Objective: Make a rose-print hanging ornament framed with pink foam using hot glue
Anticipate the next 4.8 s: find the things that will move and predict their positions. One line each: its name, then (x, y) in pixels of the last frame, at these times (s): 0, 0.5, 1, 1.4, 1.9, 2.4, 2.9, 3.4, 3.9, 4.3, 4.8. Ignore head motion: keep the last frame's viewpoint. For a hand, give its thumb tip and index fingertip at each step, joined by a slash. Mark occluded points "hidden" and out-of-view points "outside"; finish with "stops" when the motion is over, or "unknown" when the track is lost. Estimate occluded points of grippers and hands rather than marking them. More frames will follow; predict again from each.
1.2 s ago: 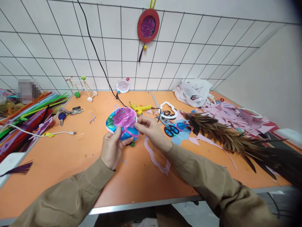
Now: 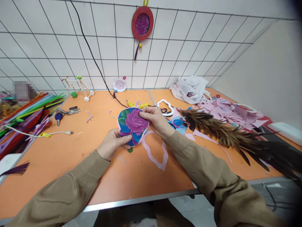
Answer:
blue and purple rose-print ornament with tassel: (133, 125) (131, 127) (136, 142) (133, 141) (131, 141) (133, 136) (128, 138) (125, 140) (126, 139) (127, 144) (128, 147)
left hand: (135, 136)/(134, 138) (133, 140)/(130, 140) (128, 147)/(126, 144) (124, 139)/(126, 124) (125, 138)/(127, 121) (122, 128)/(116, 141) (126, 131)/(121, 131) (126, 132)/(124, 133) (125, 133)/(128, 131) (126, 134)/(125, 132) (126, 135)/(125, 133)
right hand: (138, 113)/(141, 116) (142, 111)/(143, 97) (129, 135)/(122, 126) (131, 130)/(126, 126) (129, 131)/(133, 135) (132, 123)/(136, 129) (127, 126)/(133, 131) (127, 128)/(130, 132) (130, 127)/(132, 132) (127, 131)/(129, 136) (128, 132)/(129, 137)

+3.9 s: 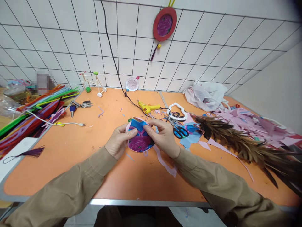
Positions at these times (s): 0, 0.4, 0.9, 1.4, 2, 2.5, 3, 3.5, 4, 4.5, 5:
blue and purple rose-print ornament with tassel: (140, 136) (139, 142) (139, 145) (139, 147) (139, 147) (139, 147) (139, 148) (137, 148) (136, 144) (136, 145) (136, 150)
left hand: (141, 130)/(142, 129) (141, 131)/(137, 129) (141, 133)/(138, 130) (140, 133)/(137, 131) (142, 135)/(138, 137) (144, 137)/(139, 136) (140, 133)/(137, 137) (137, 130)/(136, 132) (133, 126)/(133, 129) (134, 128)/(133, 130) (142, 135)/(140, 136)
right hand: (144, 125)/(145, 131) (139, 129)/(141, 135) (140, 130)/(141, 135) (140, 131)/(141, 136) (141, 130)/(142, 135) (140, 131)/(144, 135) (141, 133)/(143, 134) (140, 135)/(141, 136) (138, 137)/(139, 137) (138, 136)/(141, 138) (140, 134)/(141, 134)

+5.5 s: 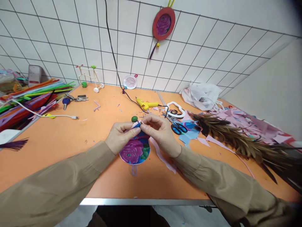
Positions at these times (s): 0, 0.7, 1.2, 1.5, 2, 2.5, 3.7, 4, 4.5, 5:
yellow hot glue gun: (147, 105) (147, 105) (147, 105) (147, 105) (144, 105) (152, 94) (171, 124) (171, 126) (173, 128) (176, 127)
left hand: (148, 129)/(144, 134) (145, 128)/(141, 134) (145, 129)/(140, 134) (144, 128)/(140, 134) (142, 129)/(141, 131) (142, 129)/(141, 131) (141, 128)/(142, 128) (140, 128)/(142, 128) (140, 129)/(144, 128) (141, 128)/(145, 129)
right hand: (138, 125)/(142, 128) (146, 116)/(147, 117) (140, 128)/(142, 133) (139, 133)/(139, 136) (152, 106)/(146, 101) (155, 100)/(151, 93) (163, 130)/(174, 130) (164, 131)/(173, 131) (167, 129)/(172, 131) (168, 128)/(177, 130)

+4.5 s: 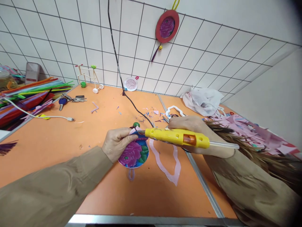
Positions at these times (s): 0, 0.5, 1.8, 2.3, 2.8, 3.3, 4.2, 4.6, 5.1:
yellow hot glue gun: (176, 137) (179, 136) (140, 109) (126, 107) (113, 109) stops
left hand: (139, 135)/(143, 134) (140, 135)/(145, 136) (140, 136)/(146, 137) (143, 138)/(148, 139) (138, 134)/(142, 135) (140, 135)/(142, 140) (143, 137)/(143, 144) (144, 136)/(143, 143) (143, 134)/(141, 136)
right hand: (168, 137)/(174, 139) (170, 135)/(179, 138) (145, 113)/(139, 104) (132, 110)/(127, 102) (125, 109)/(121, 105) (137, 138)/(141, 134) (135, 135)/(143, 136) (134, 138)/(143, 136) (137, 132)/(142, 133)

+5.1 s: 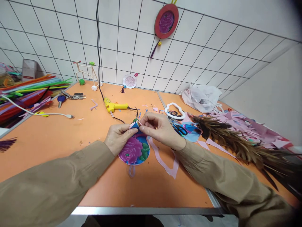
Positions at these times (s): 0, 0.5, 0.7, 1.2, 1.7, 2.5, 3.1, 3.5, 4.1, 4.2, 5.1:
blue and purple rose-print ornament with tassel: (134, 146) (135, 146) (135, 145) (134, 142) (134, 142) (133, 135) (121, 151) (140, 97) (122, 108) (118, 101) (117, 109)
left hand: (143, 130)/(141, 132) (137, 123)/(130, 135) (136, 120)/(130, 132) (134, 118)/(129, 131) (131, 116)/(126, 130) (135, 125)/(134, 127) (127, 144)/(123, 145) (100, 100)/(125, 105) (117, 102)/(118, 107) (111, 96)/(113, 99) (112, 101)/(112, 101)
right hand: (136, 128)/(142, 128) (137, 123)/(143, 126) (135, 126)/(143, 130) (136, 126)/(144, 129) (136, 126)/(144, 129) (142, 115)/(146, 126) (132, 139)/(127, 131) (148, 109)/(151, 113) (130, 140)/(125, 130) (130, 157)/(121, 149) (143, 119)/(140, 117)

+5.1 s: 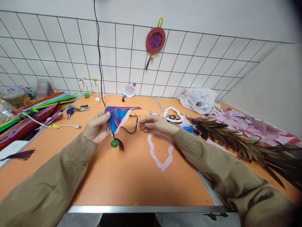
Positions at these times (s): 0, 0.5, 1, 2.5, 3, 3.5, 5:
blue and purple rose-print ornament with tassel: (118, 118) (133, 128) (122, 133) (129, 138) (131, 143) (131, 141) (128, 138)
pink foam outline frame: (160, 150) (160, 150) (160, 150) (160, 150) (161, 150) (161, 153) (127, 140)
left hand: (114, 112)/(114, 111) (130, 132)/(131, 130) (110, 105)/(113, 103) (129, 131)/(123, 124) (132, 132)/(126, 126) (129, 132)/(127, 124) (127, 126)/(125, 124)
right hand: (143, 125)/(140, 123) (142, 118)/(137, 124) (132, 140)/(128, 131) (135, 133)/(130, 128) (162, 135)/(158, 132) (163, 135)/(164, 135) (135, 116)/(137, 119)

